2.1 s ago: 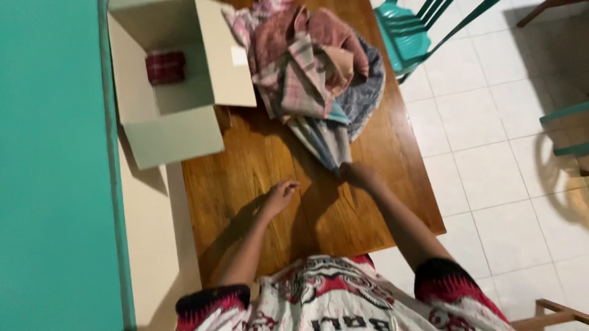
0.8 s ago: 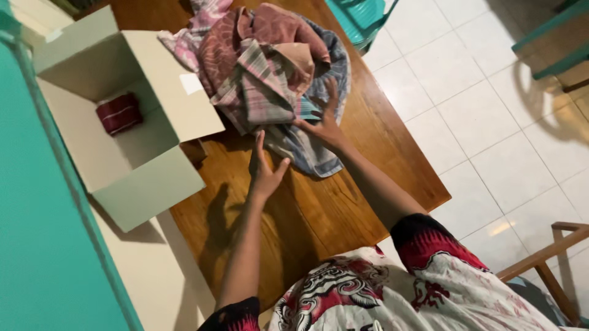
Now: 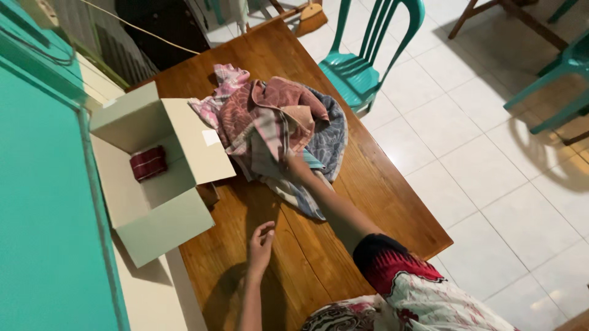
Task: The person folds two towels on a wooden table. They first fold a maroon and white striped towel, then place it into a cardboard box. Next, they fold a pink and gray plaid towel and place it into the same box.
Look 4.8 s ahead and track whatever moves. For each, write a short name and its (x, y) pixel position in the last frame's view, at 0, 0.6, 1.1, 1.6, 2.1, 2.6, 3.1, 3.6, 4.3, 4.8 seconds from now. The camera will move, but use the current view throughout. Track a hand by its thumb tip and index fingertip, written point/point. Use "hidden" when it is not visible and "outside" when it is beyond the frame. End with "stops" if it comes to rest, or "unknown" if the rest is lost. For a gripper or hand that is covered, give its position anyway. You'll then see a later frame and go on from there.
pink and gray plaid towel: (268, 140) (290, 239) (313, 203) (309, 238) (293, 236) (293, 219) (319, 201) (328, 191) (302, 208) (302, 192)
left hand: (271, 230)/(272, 223) (289, 246)/(295, 248) (304, 230)/(277, 205) (285, 227)/(297, 210) (271, 214)/(279, 204) (280, 223)/(273, 210) (251, 230)/(249, 223) (284, 204)/(283, 194) (263, 208)/(266, 193) (213, 220)/(216, 209)
right hand: (277, 167)/(278, 158) (317, 220)/(311, 219) (295, 197)/(309, 160) (312, 217)/(302, 202) (294, 211)/(287, 196) (317, 187)/(307, 184) (361, 170)/(352, 165) (306, 208)/(306, 201) (305, 180)/(302, 176) (369, 132)/(356, 125)

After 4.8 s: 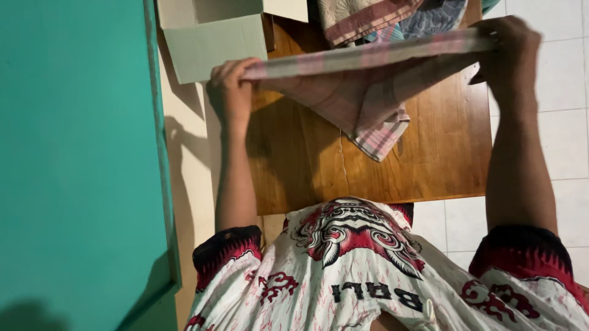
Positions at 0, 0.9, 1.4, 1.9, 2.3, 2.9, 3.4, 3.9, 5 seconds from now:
pink and gray plaid towel: (364, 87) (374, 99) (353, 121) (353, 115) (362, 114) (359, 129) (349, 118) (358, 98) (341, 144)
left hand: (246, 78)/(254, 66) (262, 14)/outside (269, 160)/(263, 157) (264, 166)/(261, 166) (255, 158)/(256, 154) (250, 209)/(254, 187) (265, 82)/(260, 92) (273, 103)/(255, 88) (254, 116)/(242, 110)
right hand: (484, 47)/(476, 29) (516, 16)/(521, 2) (424, 157)/(428, 160) (425, 180)/(421, 181) (463, 157)/(460, 157) (470, 190)/(463, 192) (462, 128)/(454, 128) (437, 122)/(440, 115) (416, 127)/(438, 111)

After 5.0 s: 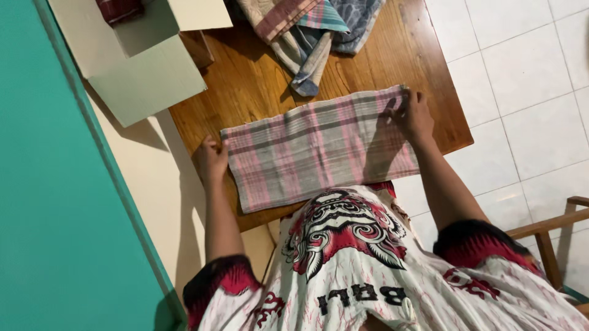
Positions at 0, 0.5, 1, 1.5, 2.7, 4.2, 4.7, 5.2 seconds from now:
pink and gray plaid towel: (318, 149) (318, 145) (326, 146) (325, 143) (319, 126) (325, 129) (319, 156) (321, 147)
left hand: (224, 143)/(211, 140) (221, 151)/(212, 147) (230, 135)/(224, 133) (250, 181)/(238, 176) (241, 168)/(233, 164) (242, 179)/(237, 173) (241, 133)/(236, 118) (225, 143)/(221, 136)
right hand: (386, 113)/(404, 92) (417, 100)/(420, 97) (423, 89)/(427, 86) (411, 133)/(424, 129) (410, 106)/(412, 94) (425, 116)/(432, 114) (390, 118)/(393, 102) (433, 107)/(424, 100)

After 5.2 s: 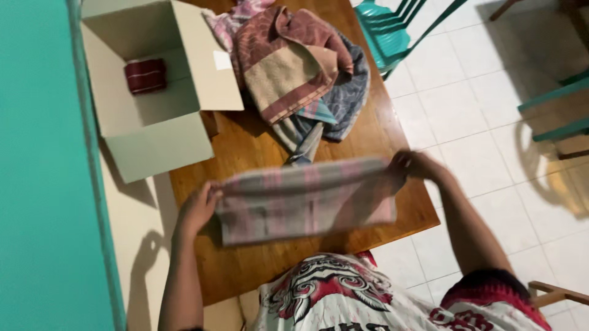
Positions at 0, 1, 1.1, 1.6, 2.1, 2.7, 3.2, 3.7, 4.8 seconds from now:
pink and gray plaid towel: (306, 200) (305, 170) (304, 169) (301, 169) (303, 180) (302, 183) (306, 187) (301, 190) (303, 208)
left hand: (218, 193)/(215, 186) (236, 239)/(231, 233) (234, 237)/(231, 232) (226, 232)/(224, 228) (231, 228)/(225, 229) (231, 234)/(223, 234) (240, 240)/(224, 236) (220, 229)/(208, 227) (234, 176)/(227, 173)
right hand: (402, 169)/(394, 163) (390, 184)/(389, 176) (387, 181)/(386, 175) (392, 172)/(389, 169) (382, 185)/(391, 182) (385, 188)/(391, 184) (390, 192)/(396, 192) (381, 200)/(387, 204) (363, 171)/(367, 170)

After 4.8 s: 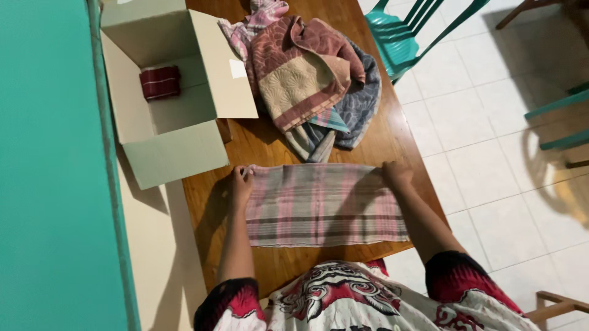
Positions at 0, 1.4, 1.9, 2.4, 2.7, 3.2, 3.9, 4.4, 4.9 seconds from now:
pink and gray plaid towel: (320, 205) (315, 152) (319, 164) (311, 164) (309, 164) (268, 177) (268, 193) (324, 188) (311, 179)
left hand: (253, 171)/(246, 168) (255, 142)/(254, 131) (260, 129)/(260, 126) (281, 203)/(276, 193) (286, 229)/(278, 224) (215, 217)/(198, 206) (236, 253)/(220, 250) (265, 211)/(259, 196) (255, 230)/(250, 221)
right hand: (380, 170)/(385, 170) (378, 95)/(380, 98) (370, 103)/(369, 104) (353, 194)/(351, 191) (355, 218)/(356, 220) (310, 231)/(304, 229) (327, 152)/(330, 150) (404, 202)/(412, 199) (360, 190)/(369, 179)

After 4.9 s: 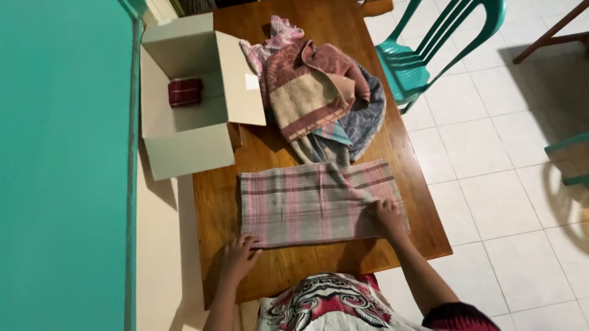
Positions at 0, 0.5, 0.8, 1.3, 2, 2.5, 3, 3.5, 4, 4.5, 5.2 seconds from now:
pink and gray plaid towel: (320, 204) (309, 219) (311, 216) (314, 215) (315, 199) (313, 190) (315, 191) (311, 188) (305, 204) (307, 208) (300, 208)
left hand: (261, 252)/(257, 242) (263, 236)/(252, 218) (260, 239)/(251, 222) (246, 262)/(247, 255) (236, 239)/(238, 234) (231, 202)/(232, 199) (236, 191)/(236, 190) (277, 208)/(267, 193) (261, 239)/(251, 220) (262, 236)/(252, 219) (246, 220)/(237, 210)
right hand: (369, 217)/(379, 207) (355, 211)/(360, 194) (362, 210)/(365, 194) (382, 243)/(377, 230) (400, 223)/(399, 215) (389, 176)/(387, 169) (386, 161)/(385, 159) (337, 188)/(343, 169) (352, 205)/(361, 184) (353, 212)/(364, 189) (352, 213)/(355, 193)

